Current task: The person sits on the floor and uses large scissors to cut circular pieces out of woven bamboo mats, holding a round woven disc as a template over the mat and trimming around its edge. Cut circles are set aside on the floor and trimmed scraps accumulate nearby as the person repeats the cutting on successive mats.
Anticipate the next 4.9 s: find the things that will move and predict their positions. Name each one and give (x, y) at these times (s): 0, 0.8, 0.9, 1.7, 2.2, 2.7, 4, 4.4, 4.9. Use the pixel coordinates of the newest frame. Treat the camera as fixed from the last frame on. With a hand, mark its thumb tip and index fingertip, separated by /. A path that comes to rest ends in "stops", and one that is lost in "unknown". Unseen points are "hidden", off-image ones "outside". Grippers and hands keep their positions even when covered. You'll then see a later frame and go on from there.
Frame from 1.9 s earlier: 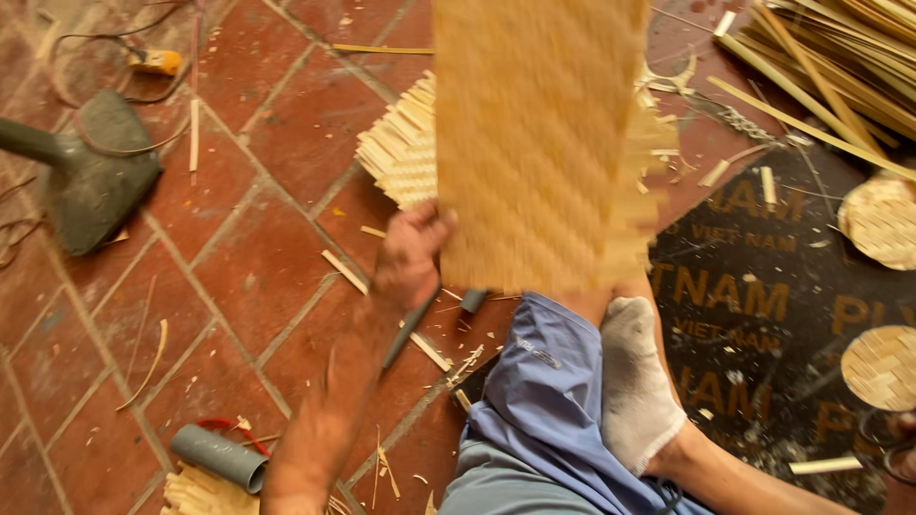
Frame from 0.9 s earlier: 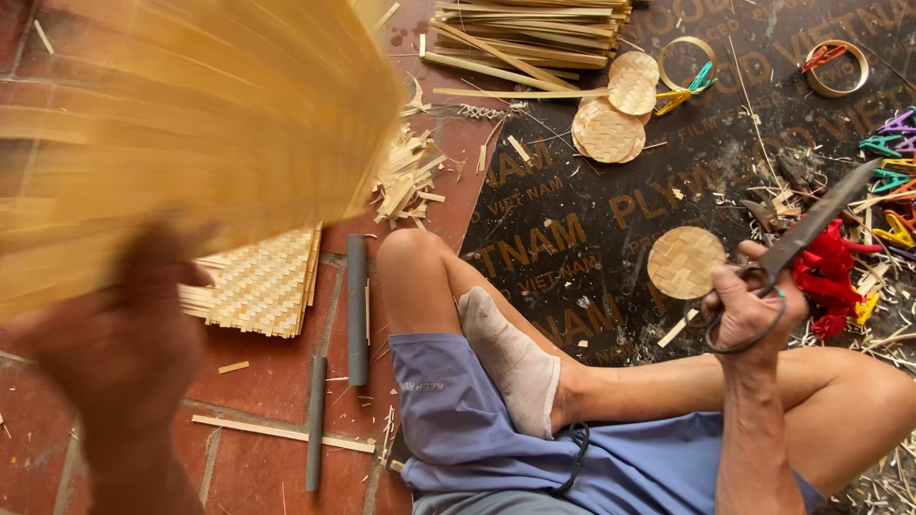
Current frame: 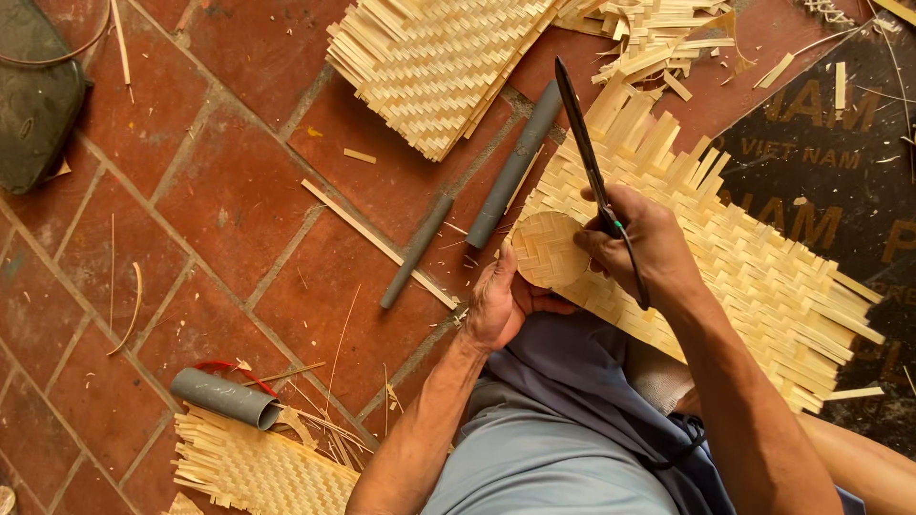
large dark scissors: (604, 209) (601, 209) (599, 211) (582, 206) (758, 404) (805, 374) (752, 349) (830, 332) (787, 347)
woven bamboo mat: (694, 250) (707, 271) (705, 270) (712, 264) outside outside outside outside outside
round woven template disc: (550, 249) (559, 252) (558, 252) (550, 249) (721, 161) (833, 269) (820, 268) (869, 230) (828, 260)
left hand: (502, 248)/(554, 242) (524, 261)/(563, 258) (524, 261)/(566, 262) (554, 254)/(563, 245) (716, 164)/(720, 132) (824, 278)/(823, 269) (813, 272)/(823, 258) (863, 237)/(866, 240) (825, 264)/(836, 241)
right hand: (584, 235)/(589, 198) (584, 236)/(604, 196) (583, 238)/(602, 196) (581, 232)/(593, 204) (703, 405)/(755, 361) (784, 397)/(792, 337) (710, 359)/(720, 329) (802, 353)/(786, 304) (750, 365)/(738, 355)

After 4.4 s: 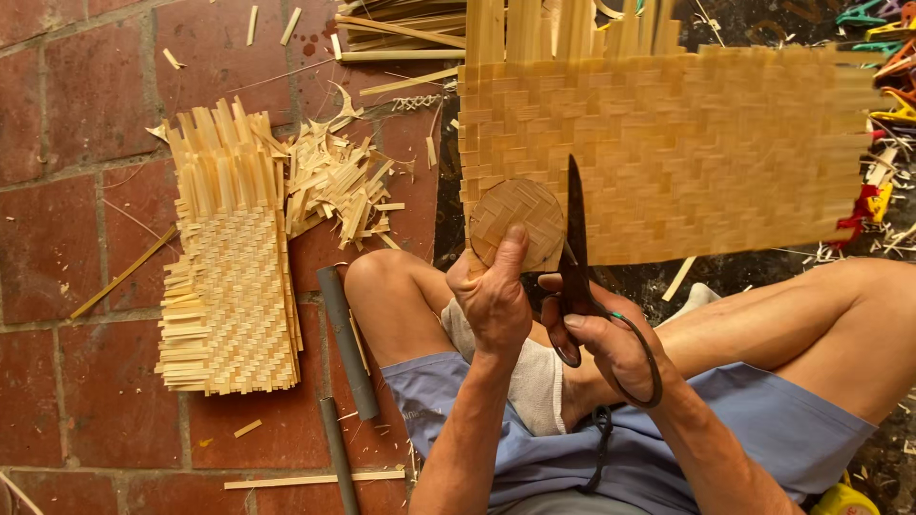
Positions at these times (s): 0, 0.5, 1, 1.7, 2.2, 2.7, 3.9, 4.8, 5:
large dark scissors: (577, 286) (580, 310) (577, 308) (571, 295) (573, 283) (598, 280) (644, 249) (655, 218) (673, 205)
woven bamboo mat: (661, 154) (681, 202) (651, 188) (642, 185) (627, 185) (646, 198) (681, 181) (696, 135) (713, 123)
round woven template disc: (517, 223) (517, 259) (491, 264) (490, 273) (491, 272) (517, 281) (536, 279) (544, 277) (540, 272)
left hand: (516, 232)/(525, 227) (514, 265)/(512, 242) (490, 274)/(499, 254) (487, 279)/(498, 262) (486, 276)/(496, 255) (511, 284)/(522, 257) (525, 288)/(543, 266) (533, 285)/(561, 227) (526, 281)/(554, 228)
right hand: (573, 318)/(544, 290) (570, 345)/(562, 342) (584, 352)/(537, 320) (580, 344)/(551, 325) (589, 332)/(554, 299) (610, 326)/(590, 301) (674, 289)/(624, 228) (696, 249)/(614, 203) (725, 230)/(651, 192)

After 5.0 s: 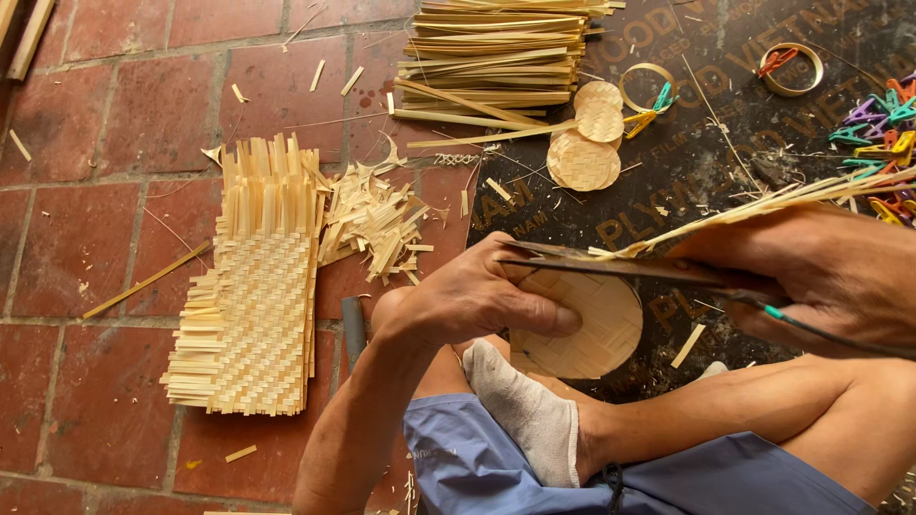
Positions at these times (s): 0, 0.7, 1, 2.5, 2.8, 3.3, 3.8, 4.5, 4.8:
large dark scissors: (694, 278) (623, 255) (656, 306) (609, 341) (613, 339) (620, 349) (628, 351) (627, 360) (634, 367)
woven bamboo mat: (744, 212) (541, 123) (540, 191) stops
round woven template disc: (580, 322) (575, 309) (587, 321) (567, 300) (567, 306) (568, 321) (573, 331) (578, 352) (578, 360)
woven bamboo circle: hidden (555, 307) (560, 306) (551, 288) (556, 292) (557, 307) (564, 317) (572, 340) (574, 348)
left hand: (568, 328)/(594, 284) (570, 316)/(566, 308) (537, 253)/(594, 280) (578, 296)/(575, 286) (580, 304)/(577, 290) (581, 322)/(582, 304) (588, 334)/(591, 318) (594, 358)/(599, 341) (594, 369)/(599, 349)
right hand: (743, 305)/(674, 264) (611, 298)/(596, 263) (617, 330)/(621, 298) (593, 370)/(591, 343) (600, 375)/(595, 348) (612, 386)/(604, 355) (626, 387)/(618, 369) (635, 401)/(614, 375) (640, 400)/(617, 373)

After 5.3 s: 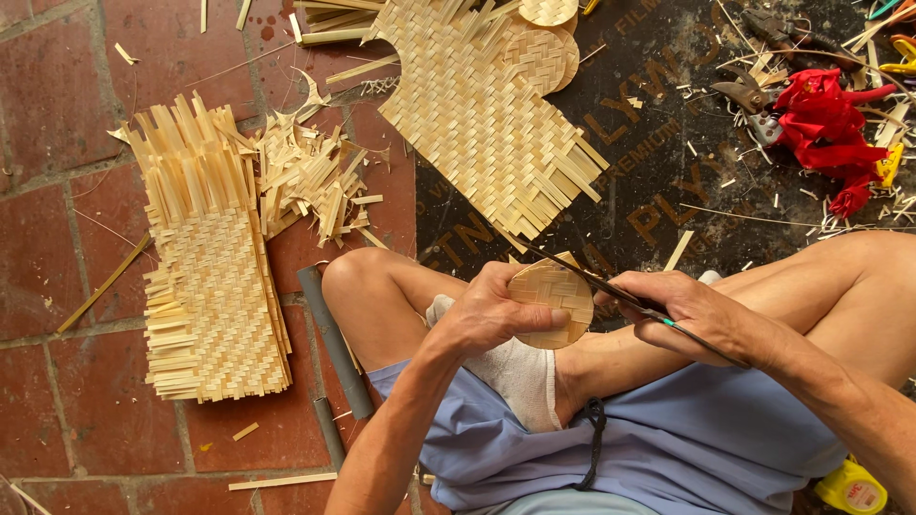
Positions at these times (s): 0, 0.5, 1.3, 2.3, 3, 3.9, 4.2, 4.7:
large dark scissors: (623, 296) (626, 302) (613, 305) (622, 309) (716, 211) (731, 228) (630, 177) (471, 282)
woven bamboo mat: (479, 112) (479, 112) (479, 112) (479, 112) (479, 112) (443, 175) (458, 278) (448, 299)
round woven template disc: (548, 305) (550, 314) (549, 321) (532, 349) (637, 230) (678, 240) (554, 241) (455, 329)
woven bamboo circle: (550, 296) (556, 305) (549, 319) (529, 348) (539, 163) (531, 79) stops
left hand: (561, 318)/(573, 290) (560, 334)/(573, 306) (554, 341)/(568, 300) (535, 368)/(552, 330) (542, 144)/(540, 154) (372, 187)/(382, 191) (398, 307)/(414, 314) (416, 336)/(436, 338)
right hand: (634, 327)/(604, 298) (635, 331)/(599, 290) (644, 329)/(606, 288) (663, 330)/(612, 288) (674, 230)/(681, 208) (703, 223)/(716, 186) (598, 233)/(597, 193) (467, 320)/(467, 289)

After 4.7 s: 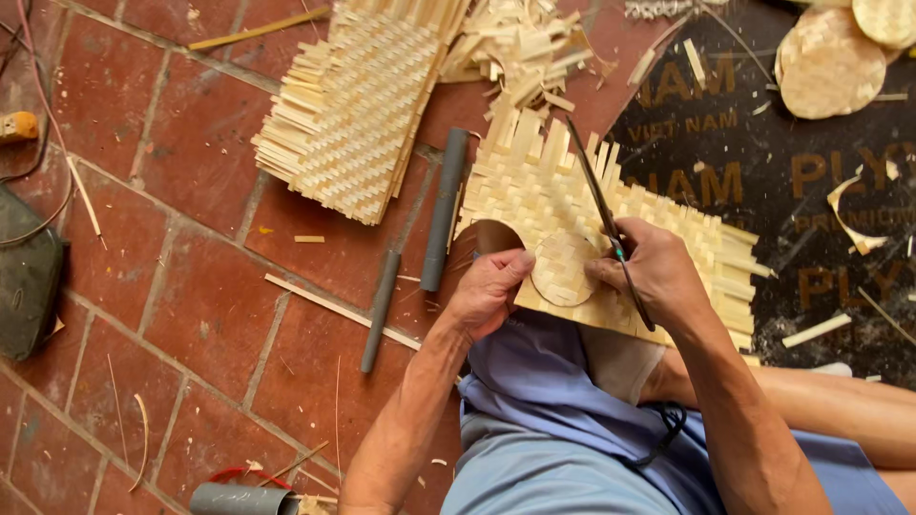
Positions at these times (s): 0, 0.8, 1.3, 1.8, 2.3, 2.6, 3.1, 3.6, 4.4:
large dark scissors: (614, 237) (601, 254) (598, 251) (601, 262) (596, 264) (588, 269) (758, 340) (746, 293) (740, 303)
woven bamboo mat: (601, 236) (605, 242) (605, 239) (599, 240) (602, 240) (602, 243) (614, 161) (845, 83) (858, 116)
round woven template disc: (567, 269) (558, 286) (556, 284) (556, 287) (555, 287) (545, 291) (543, 237) (733, 216) (750, 227)
left hand: (527, 253)/(541, 267) (525, 268)/(544, 274) (517, 259)/(536, 275) (517, 263)/(536, 278) (510, 259)/(537, 273) (550, 285)/(558, 280) (545, 233)/(542, 213) (726, 208)/(732, 215) (747, 221)/(747, 218)
right hand: (589, 268)/(600, 241) (575, 284)/(600, 253) (570, 285)/(598, 256) (571, 292)/(605, 250) (569, 292)/(603, 248) (567, 293)/(598, 252) (688, 328)/(728, 292) (729, 322)/(726, 262) (729, 336)/(697, 287)

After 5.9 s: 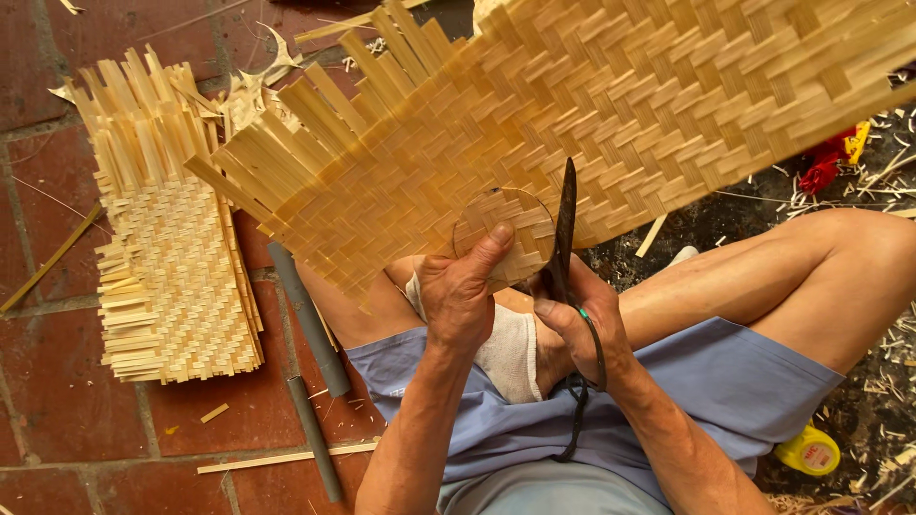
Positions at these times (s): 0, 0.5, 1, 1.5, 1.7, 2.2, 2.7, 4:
large dark scissors: (560, 269) (562, 267) (560, 271) (559, 272) (562, 282) (566, 306) (562, 296) (567, 267)
woven bamboo mat: (572, 122) (573, 129) (583, 157) (582, 166) (565, 174) (548, 179) (553, 186) (540, 176)
round woven template disc: (504, 235) (505, 239) (496, 245) (490, 245) (490, 253) (488, 274) (495, 286) (494, 280)
left hand: (499, 234)/(500, 217) (503, 238)/(507, 223) (498, 240)/(504, 223) (492, 240)/(497, 219) (493, 248)/(499, 233) (493, 268)/(499, 255) (496, 280)/(500, 259) (496, 277)/(506, 250)
right hand: (543, 305)/(535, 281) (547, 309)/(542, 295) (555, 315)/(545, 294) (562, 311)/(535, 283) (579, 309)/(527, 292) (564, 356)/(566, 310) (583, 346)/(548, 315) (599, 313)/(556, 276)

